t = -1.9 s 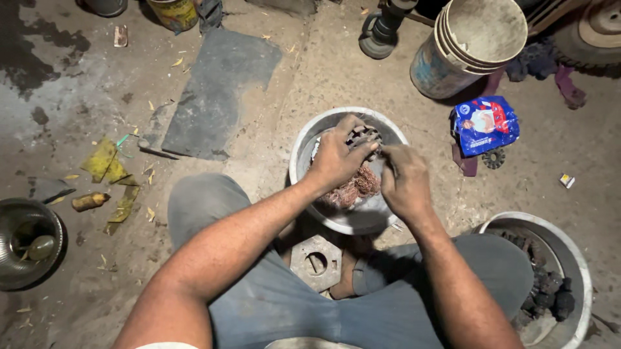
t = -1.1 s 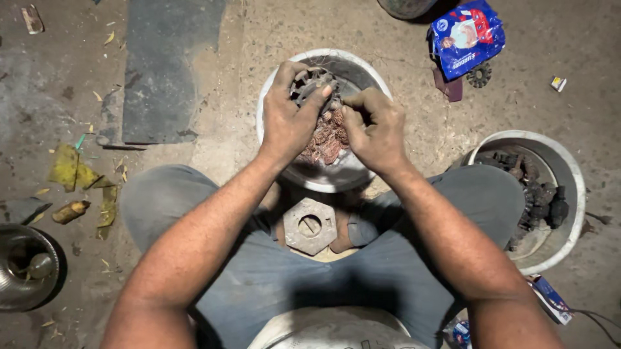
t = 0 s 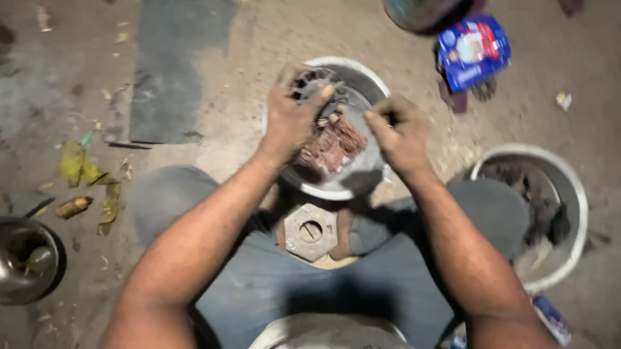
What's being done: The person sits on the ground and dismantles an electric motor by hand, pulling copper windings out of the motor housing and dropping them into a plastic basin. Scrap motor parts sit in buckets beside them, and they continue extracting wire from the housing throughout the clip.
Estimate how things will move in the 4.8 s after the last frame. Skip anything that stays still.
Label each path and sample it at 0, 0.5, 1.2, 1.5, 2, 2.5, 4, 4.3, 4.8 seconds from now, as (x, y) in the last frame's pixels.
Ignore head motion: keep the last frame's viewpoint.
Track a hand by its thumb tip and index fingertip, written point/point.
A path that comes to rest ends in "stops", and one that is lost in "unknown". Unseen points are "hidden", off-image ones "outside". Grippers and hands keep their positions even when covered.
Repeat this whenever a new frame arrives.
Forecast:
round slotted metal motor stator: (319, 91) (335, 85) (356, 78) (352, 92) (335, 87) (334, 90) (331, 87) (324, 88) (333, 91)
thin copper wire strand: hidden hidden hidden (379, 98) (371, 104) hidden (351, 119) (347, 118) (361, 131)
left hand: (335, 91)/(324, 76) (368, 56)/(365, 30) (369, 79)/(356, 66) (366, 93)/(352, 77) (349, 85)/(336, 73) (344, 88)/(333, 73) (343, 84)/(330, 71) (335, 83)/(324, 72) (345, 94)/(332, 78)
right hand: (370, 114)/(376, 118) (389, 102)/(388, 92) (380, 102)/(384, 98) (387, 100)/(389, 101) (378, 109)/(380, 116) (370, 112)/(372, 98) (359, 123)/(359, 120) (356, 124)/(357, 122) (366, 137)/(366, 139)

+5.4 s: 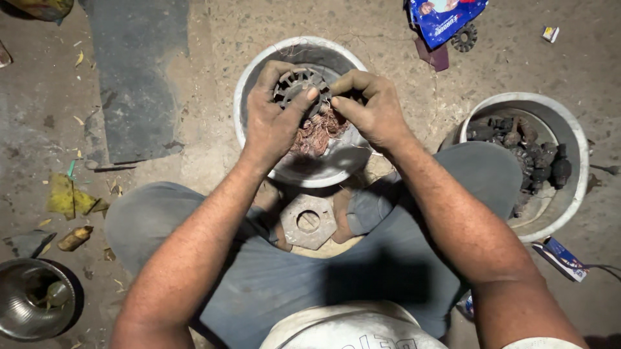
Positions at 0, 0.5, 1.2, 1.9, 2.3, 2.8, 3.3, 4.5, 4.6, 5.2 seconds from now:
round slotted metal motor stator: (302, 92) (304, 91) (301, 91) (293, 95) (293, 94) (297, 91) (285, 82) (310, 56) (317, 59) (302, 73)
thin copper wire strand: (330, 100) (334, 101) (330, 105) (334, 113) (321, 103) (333, 94) (343, 92) hidden hidden hidden
left hand: (313, 91)/(300, 75) (316, 89)/(303, 74) (312, 90)/(301, 74) (307, 91)/(294, 78) (307, 90)/(293, 78) (309, 90)/(296, 75) (296, 76)/(284, 65) (308, 46)/(286, 29) (320, 51)/(298, 35) (309, 62)/(297, 59)
right hand: (335, 103)/(332, 95) (337, 103)/(334, 95) (330, 109)/(332, 106) (347, 112)/(343, 109) (328, 108)/(326, 96) (341, 94)/(344, 99) (354, 92)/(356, 98) (348, 73)/(354, 71) (351, 79)/(353, 68) (348, 86)/(350, 84)

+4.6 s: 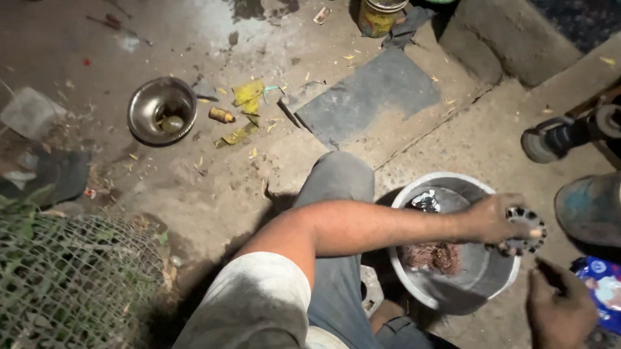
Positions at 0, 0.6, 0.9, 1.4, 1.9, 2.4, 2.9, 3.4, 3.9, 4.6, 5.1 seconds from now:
round slotted metal motor stator: (521, 230) (510, 227) (507, 217) (502, 224) (497, 236) (499, 225) (504, 230) (509, 243) (502, 231) (498, 228) (498, 241)
thin copper wire strand: hidden hidden hidden hidden hidden hidden hidden (506, 267) (491, 264) (492, 264) (496, 268)
left hand: (535, 230)/(525, 205) (527, 229)/(516, 217) (521, 216)/(518, 212) (519, 225)/(511, 213) (515, 240)/(509, 231) (515, 226)/(503, 215) (520, 232)/(515, 224) (522, 247)/(517, 230) (516, 233)/(512, 224) (511, 230)/(504, 221) (513, 246)/(506, 233)
right hand: (534, 269)/(542, 264) (531, 270)/(532, 271) (522, 267)/(524, 270) (517, 271)/(514, 265) (503, 267)/(500, 265) (509, 274)/(508, 272) (500, 268)/(500, 272) (512, 269)/(507, 271) (499, 269)/(499, 273) (497, 271)/(495, 275) (503, 271)/(508, 262)

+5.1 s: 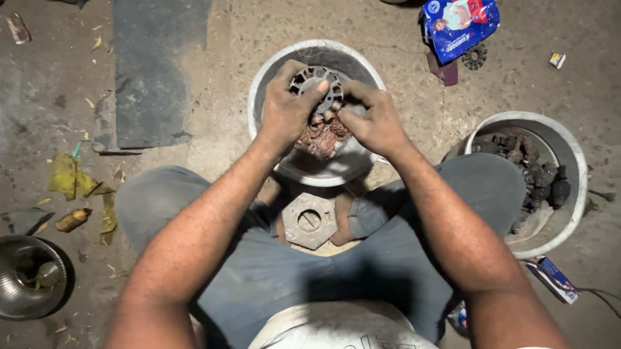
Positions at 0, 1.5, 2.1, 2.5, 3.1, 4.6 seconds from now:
round slotted metal motor stator: (316, 91) (309, 90) (311, 88) (316, 91) (301, 83) (311, 67)
left hand: (326, 84)/(316, 77) (318, 79)/(312, 73) (319, 79)/(311, 72) (327, 83)/(318, 77) (311, 73)/(300, 73) (316, 61)/(300, 48)
right hand: (344, 108)/(342, 96) (346, 105)/(343, 97) (350, 104)/(347, 93) (355, 101)/(353, 98) (346, 114)/(349, 114) (368, 87)/(369, 100)

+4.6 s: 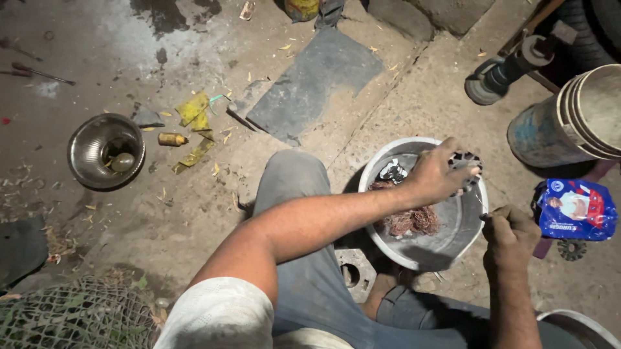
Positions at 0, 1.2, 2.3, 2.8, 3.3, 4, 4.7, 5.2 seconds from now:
round slotted metal motor stator: (465, 171) (465, 185) (452, 169) (447, 162) (449, 176) (449, 174) (452, 183) (444, 170)
thin copper wire strand: hidden hidden hidden hidden (466, 204) (464, 212) (456, 209) (450, 215)
left hand: (475, 170)/(464, 153) (482, 177)/(474, 168) (465, 168)/(456, 153) (464, 161)/(455, 150) (461, 177)/(455, 168) (460, 171)/(454, 163) (462, 182)/(458, 173) (454, 173)/(449, 163)
right hand: (493, 213)/(486, 223) (476, 215)/(472, 214) (469, 216)/(458, 213) (474, 215)/(462, 214) (472, 211)/(471, 204) (470, 218)/(464, 214) (460, 218)/(459, 212) (461, 220)/(459, 223)

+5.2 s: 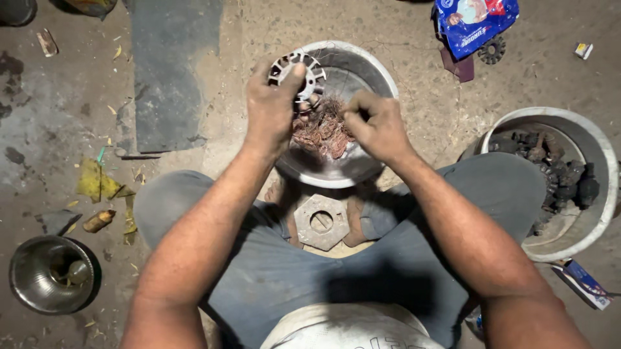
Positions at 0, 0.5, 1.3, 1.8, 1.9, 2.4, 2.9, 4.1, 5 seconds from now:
round slotted metal motor stator: (297, 79) (301, 78) (307, 83) (312, 93) (315, 95) (314, 95) (299, 84) (314, 97) (316, 98)
thin copper wire strand: (343, 113) (355, 100) (343, 108) (343, 106) (342, 108) (348, 101) (350, 107) (348, 107) (347, 112)
left hand: (306, 75)/(298, 67) (306, 70)/(297, 60) (314, 73)/(304, 66) (319, 84)/(315, 77) (322, 87)/(317, 79) (326, 85)/(314, 79) (305, 75)/(298, 73) (324, 87)/(315, 83) (324, 87)/(315, 80)
right hand: (354, 111)/(354, 114) (359, 101)/(358, 101) (352, 112)/(346, 110) (351, 106)/(343, 91) (350, 107)/(340, 94) (353, 102)/(355, 103) (353, 109)/(357, 112) stops

